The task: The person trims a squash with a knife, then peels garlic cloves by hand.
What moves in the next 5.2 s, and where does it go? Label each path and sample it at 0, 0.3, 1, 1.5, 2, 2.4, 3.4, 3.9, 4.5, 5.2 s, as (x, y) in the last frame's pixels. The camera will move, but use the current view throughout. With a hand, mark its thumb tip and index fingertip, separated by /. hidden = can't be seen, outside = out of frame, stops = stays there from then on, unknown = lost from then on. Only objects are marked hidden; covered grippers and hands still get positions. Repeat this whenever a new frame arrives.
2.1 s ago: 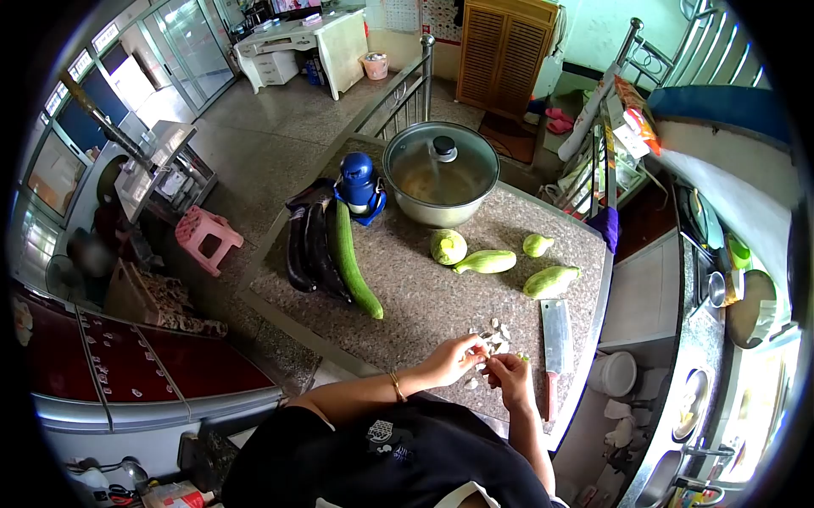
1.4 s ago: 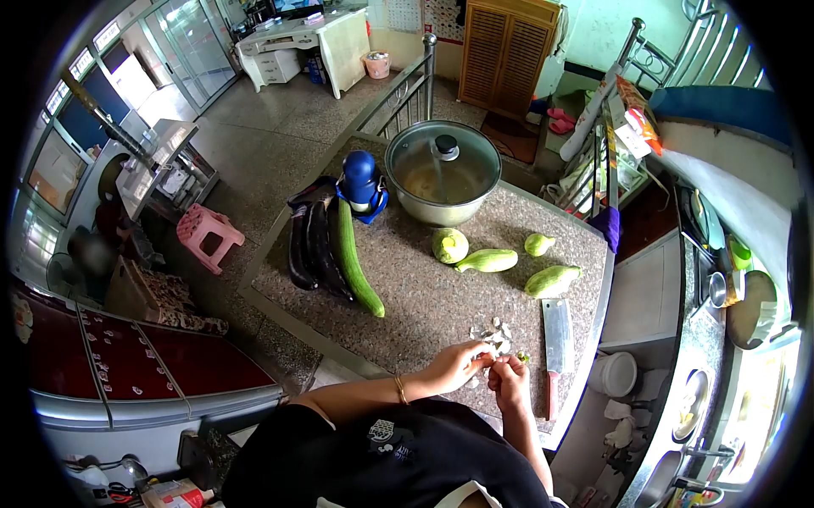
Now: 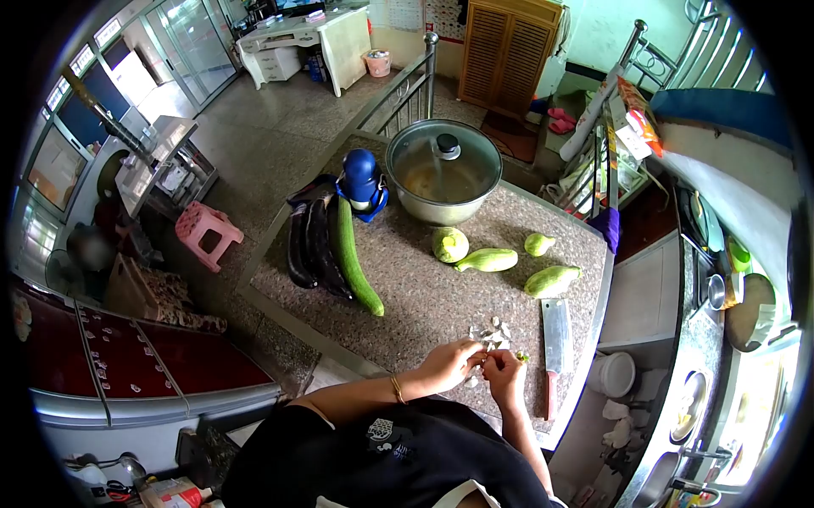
left hand: (477, 361)/(482, 352) (489, 364)/(497, 356) (478, 361)/(482, 351) (484, 357)/(485, 351) (475, 367)/(475, 359) (476, 367)/(477, 359) (480, 358)/(487, 347) (483, 354)/(486, 344) (476, 360)/(480, 351) (475, 362)/(477, 352)

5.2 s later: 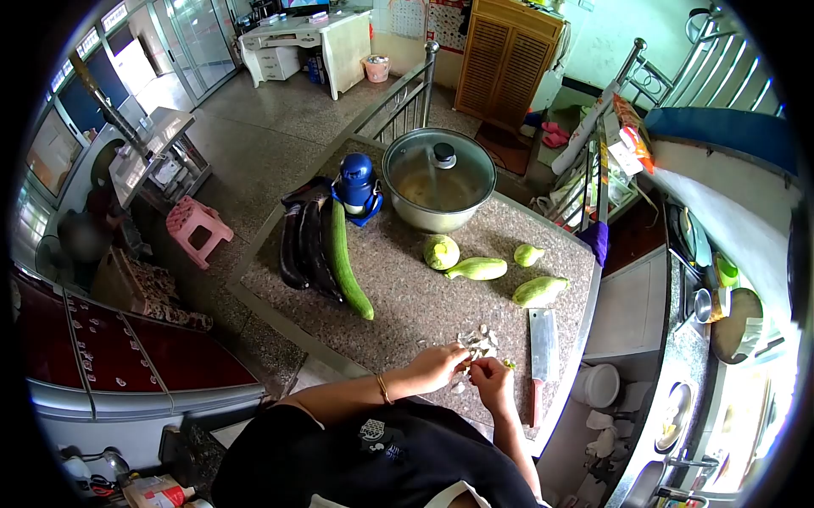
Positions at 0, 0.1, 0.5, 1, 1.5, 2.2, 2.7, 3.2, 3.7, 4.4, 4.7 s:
garlic cloves: (468, 362) (468, 362) (476, 358) (478, 359) (481, 356) stops
left hand: (463, 368)/(466, 358) (463, 368)/(467, 358) (472, 358)/(477, 348) (470, 361)/(479, 352) (471, 360)/(479, 351) stops
right hand: (473, 367)/(472, 367) (474, 367)/(473, 365) (479, 360)/(473, 359) (481, 360)/(478, 361) (484, 360)/(482, 359) (487, 362)/(484, 366) stops

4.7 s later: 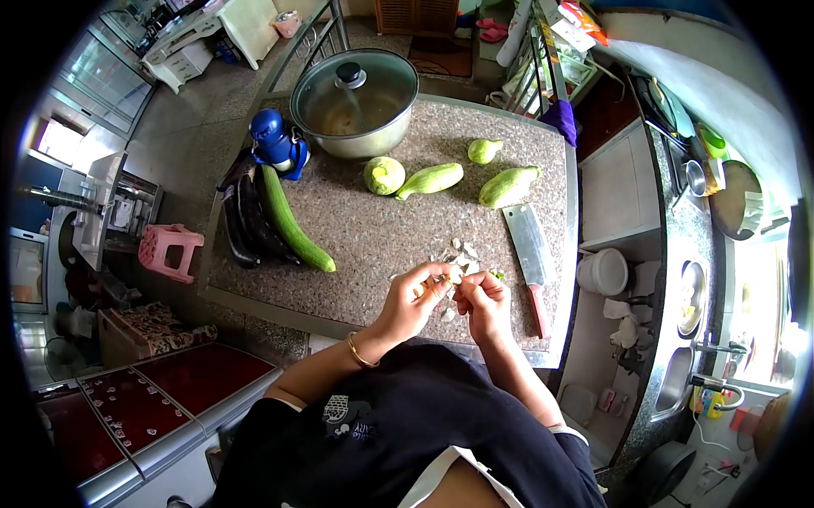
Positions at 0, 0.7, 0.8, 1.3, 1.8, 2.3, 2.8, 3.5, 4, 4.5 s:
left hand: (447, 284)/(451, 271) (447, 280)/(450, 263) (446, 278)/(451, 265) (432, 270)/(443, 261) (426, 258)/(440, 255) (452, 291)/(456, 282) (470, 300)/(477, 293) (447, 276)/(451, 258) (445, 284)/(457, 266) (439, 281)/(446, 263)
right hand: (466, 281)/(462, 286) (458, 289)/(458, 289) (458, 292)/(458, 293) (471, 282)/(467, 289) (452, 284)/(456, 277) (474, 268)/(437, 269) (483, 265)/(450, 260) (458, 277)/(454, 274) (465, 277)/(463, 279) (458, 285)/(457, 285)

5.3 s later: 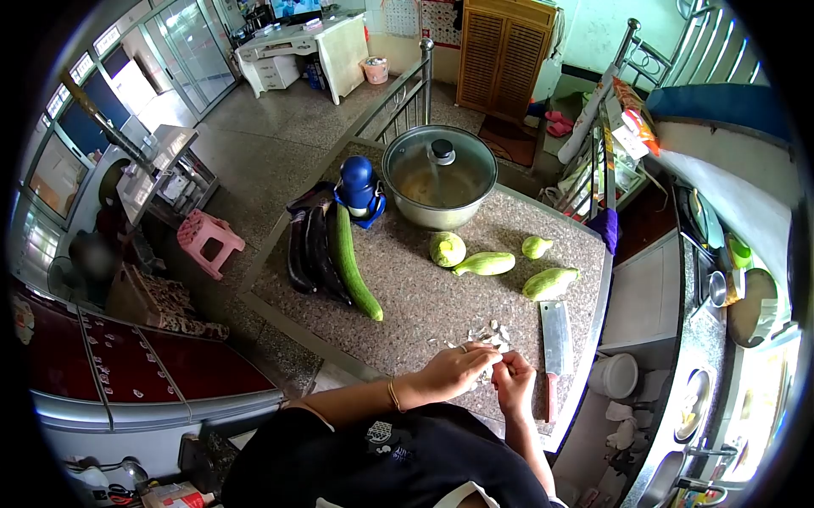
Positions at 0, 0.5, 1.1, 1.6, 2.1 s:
garlic cloves: (497, 359) (487, 359) (577, 413) (623, 437) (698, 434)
left hand: (483, 367)/(498, 357) (483, 352)/(486, 339) (500, 387)/(507, 375) (527, 402)/(532, 396) (575, 431)/(579, 426)
right hand: (494, 362)/(493, 364) (493, 363)/(496, 364) (514, 356)/(493, 357) (636, 441)/(638, 430) (707, 435)/(705, 429)

